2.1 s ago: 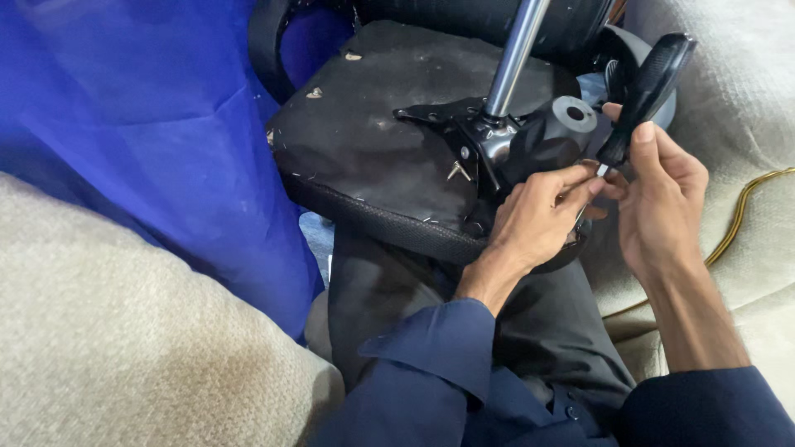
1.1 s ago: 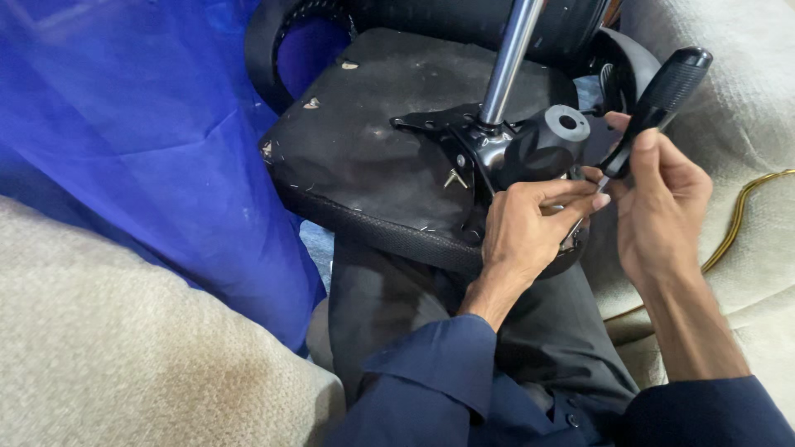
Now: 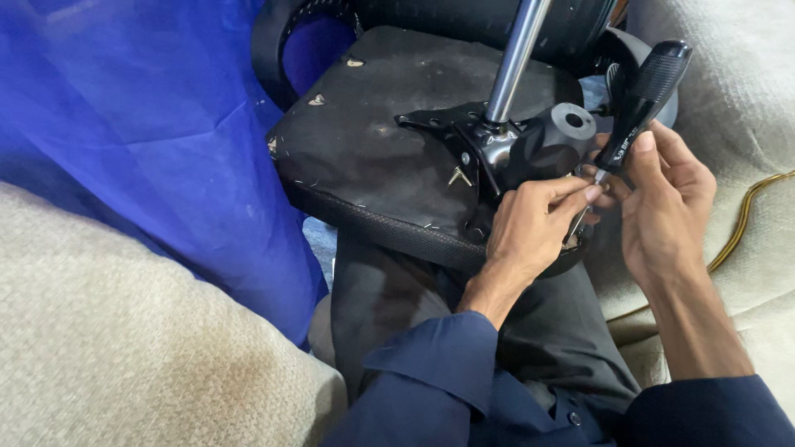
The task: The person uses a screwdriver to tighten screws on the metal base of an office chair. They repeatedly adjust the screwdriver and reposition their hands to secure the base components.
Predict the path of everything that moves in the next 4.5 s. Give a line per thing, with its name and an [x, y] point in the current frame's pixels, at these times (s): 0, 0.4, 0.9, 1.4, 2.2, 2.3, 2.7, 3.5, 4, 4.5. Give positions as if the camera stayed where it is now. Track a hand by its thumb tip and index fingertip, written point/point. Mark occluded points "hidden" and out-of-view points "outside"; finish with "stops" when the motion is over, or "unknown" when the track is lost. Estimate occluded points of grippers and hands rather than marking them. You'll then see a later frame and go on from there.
black-handled screwdriver: [626, 129] [630, 127] [636, 128] [642, 128] [655, 133] [652, 130] [641, 130] [652, 131] [645, 130] [642, 130]
left hand: [597, 187]/[605, 184] [610, 196]/[598, 184] [612, 199]/[599, 185] [609, 195]/[600, 179] [617, 205]/[603, 187] [604, 199]/[601, 191] [611, 197]/[600, 183] [620, 202]/[602, 191] [606, 197]/[601, 184] [609, 199]/[604, 196]
right hand: [647, 136]/[625, 123] [637, 138]/[623, 125] [636, 138]/[629, 125] [639, 134]/[626, 116] [641, 138]/[636, 126] [653, 141]/[631, 128] [663, 137]/[640, 126] [636, 144]/[633, 123] [669, 138]/[628, 133] [651, 136]/[622, 132]

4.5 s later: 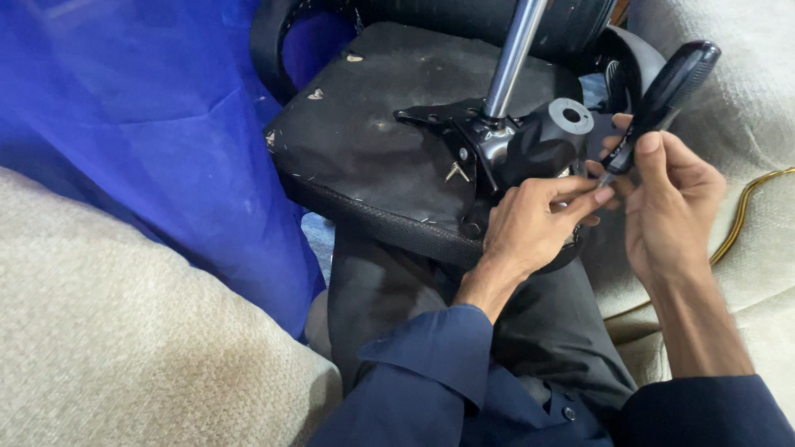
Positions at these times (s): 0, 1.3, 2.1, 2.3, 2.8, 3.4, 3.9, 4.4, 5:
black-handled screwdriver: [641, 127] [636, 125] [637, 123] [625, 122] [629, 123] [620, 123] [617, 123] [612, 120] [633, 123]
left hand: [606, 195]/[602, 193] [612, 196]/[595, 182] [610, 191]/[595, 180] [592, 184]/[592, 173] [598, 186]/[592, 180] [598, 190]/[588, 182] [593, 196]/[585, 188] [588, 184]/[591, 178] [593, 195]/[593, 190]
right hand: [650, 132]/[621, 129] [620, 147]/[612, 134] [630, 132]/[618, 119] [640, 129]/[615, 121] [633, 127]/[621, 116] [617, 138]/[609, 117] [606, 139]/[595, 114] [618, 134]/[603, 116] [644, 123]/[622, 108]

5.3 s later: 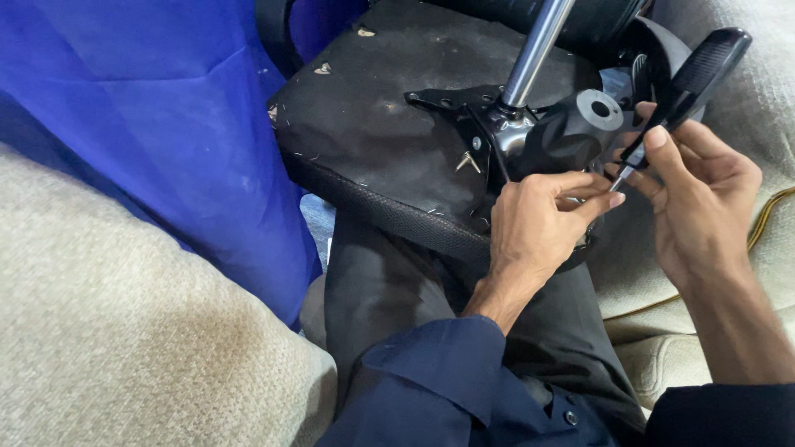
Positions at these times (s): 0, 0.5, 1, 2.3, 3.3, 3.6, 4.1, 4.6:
black-handled screwdriver: [662, 122] [646, 120] [643, 124] [647, 126] [680, 138] [667, 132] [653, 130] [663, 135]
left hand: [625, 198]/[610, 183] [605, 192]/[609, 186] [610, 200]/[607, 187] [613, 204]/[602, 193] [618, 217]/[603, 201] [617, 216]/[592, 203] [623, 203]/[617, 211] [628, 216]/[597, 217]
right hand: [655, 125]/[641, 107] [666, 134]/[630, 124] [647, 136]/[624, 129] [661, 143]/[638, 118] [659, 140]/[649, 122] [662, 156]/[669, 137] [664, 147]/[626, 135] [645, 153]/[653, 129]

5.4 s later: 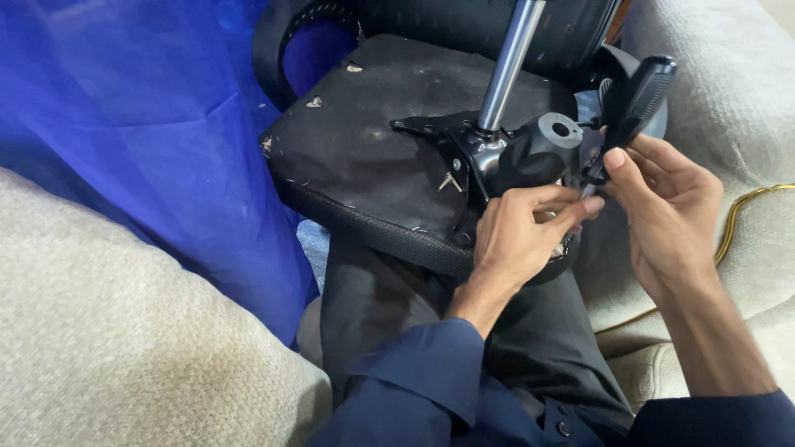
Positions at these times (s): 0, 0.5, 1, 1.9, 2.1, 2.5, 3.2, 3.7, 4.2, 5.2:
left hand: [601, 203]/[589, 200] [597, 208]/[587, 203] [584, 199]/[593, 196] [585, 202]/[582, 198] [591, 209]/[577, 202] [590, 200]/[588, 200] [579, 204]/[582, 203] [577, 205]/[581, 199] [578, 199]/[577, 197] [585, 206]/[571, 198]
right hand: [615, 154]/[612, 131] [598, 159]/[599, 132] [619, 150]/[590, 133] [614, 143]/[595, 128] [615, 144]/[606, 135] [632, 141]/[601, 127] [635, 138]/[601, 125] [618, 142]/[605, 129] [608, 145]/[598, 133] [613, 152]/[594, 138]

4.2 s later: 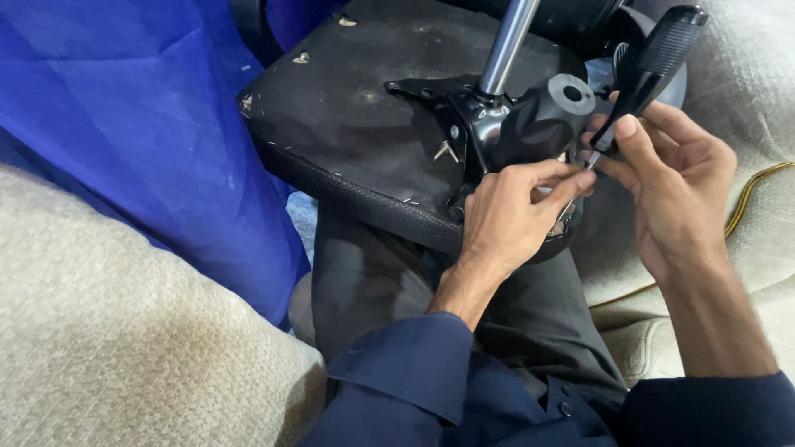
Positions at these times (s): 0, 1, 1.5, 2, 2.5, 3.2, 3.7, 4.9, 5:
black-handled screwdriver: [627, 107] [626, 112] [621, 110] [639, 115] [638, 112] [633, 110] [645, 122] [636, 112] [638, 112]
left hand: [587, 182]/[585, 180] [595, 189]/[579, 180] [582, 194]/[584, 190] [594, 198]/[579, 184] [588, 182]/[591, 175] [599, 190]/[580, 183] [605, 198]/[582, 194] [595, 194]/[583, 178] [593, 191]/[589, 178]
right hand: [624, 122]/[614, 108] [629, 130]/[609, 115] [621, 130]/[607, 116] [612, 133]/[608, 117] [634, 127]/[611, 109] [626, 129]/[634, 104] [606, 133]/[606, 117] [633, 132]/[624, 121] [642, 131]/[617, 122]

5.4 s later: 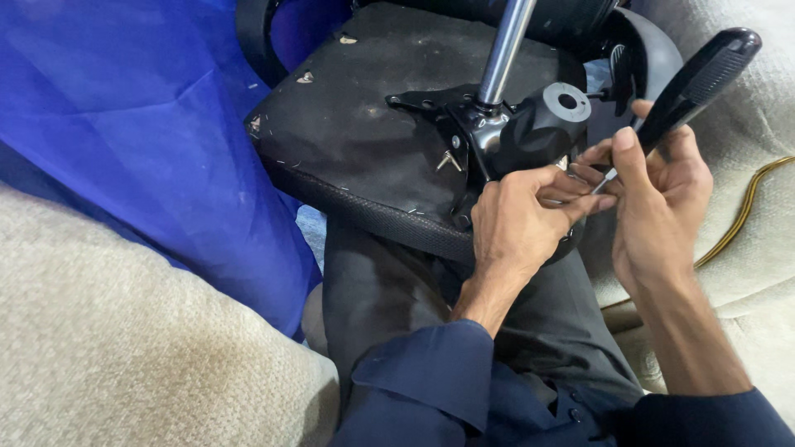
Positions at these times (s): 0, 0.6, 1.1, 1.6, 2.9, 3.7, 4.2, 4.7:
black-handled screwdriver: [656, 124] [633, 112] [635, 114] [660, 120] stops
left hand: [601, 199]/[586, 187] [587, 189]/[592, 188] [604, 195]/[591, 178] [604, 198]/[592, 185] [553, 225]/[550, 203] [573, 233]/[562, 202] [581, 223]/[562, 204] [595, 206]/[577, 197]
right hand: [629, 136]/[631, 112] [642, 129]/[624, 119] [635, 132]/[632, 115] [628, 127]/[629, 110] [634, 125]/[644, 99] [648, 130]/[643, 92] [635, 131]/[638, 100] [638, 136]/[623, 108]

